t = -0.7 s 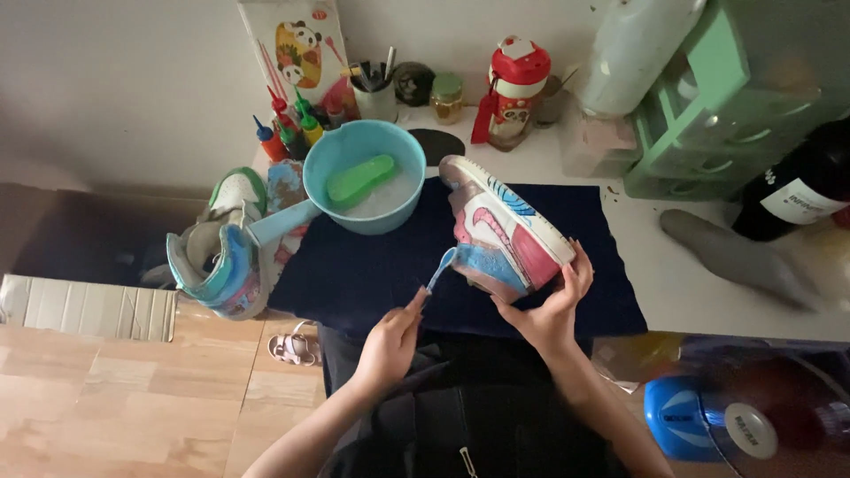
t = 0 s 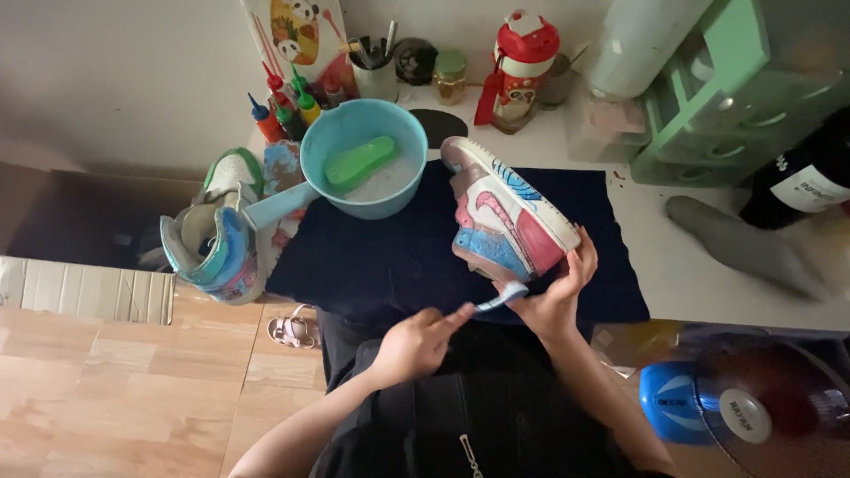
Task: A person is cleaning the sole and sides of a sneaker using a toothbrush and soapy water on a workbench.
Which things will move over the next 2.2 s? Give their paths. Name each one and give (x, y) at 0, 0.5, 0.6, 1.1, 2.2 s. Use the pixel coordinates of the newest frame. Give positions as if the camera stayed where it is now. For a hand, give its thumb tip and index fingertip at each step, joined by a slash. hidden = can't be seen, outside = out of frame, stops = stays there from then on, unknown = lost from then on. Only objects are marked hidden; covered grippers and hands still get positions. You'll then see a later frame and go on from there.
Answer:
pink, blue and white sneaker: (509, 216) (508, 218) (510, 218) (513, 220) (514, 252)
blue toothbrush: (486, 305) (440, 268) (449, 269) (442, 239) (453, 232)
left hand: (442, 330)/(465, 303) (423, 302)/(438, 276) (430, 302)/(442, 281) (422, 278)/(431, 261) (429, 278)/(437, 242)
right hand: (493, 275)/(575, 251) (495, 277)/(574, 250) (496, 278)/(575, 250) (499, 279)/(581, 250) (526, 313)/(603, 271)

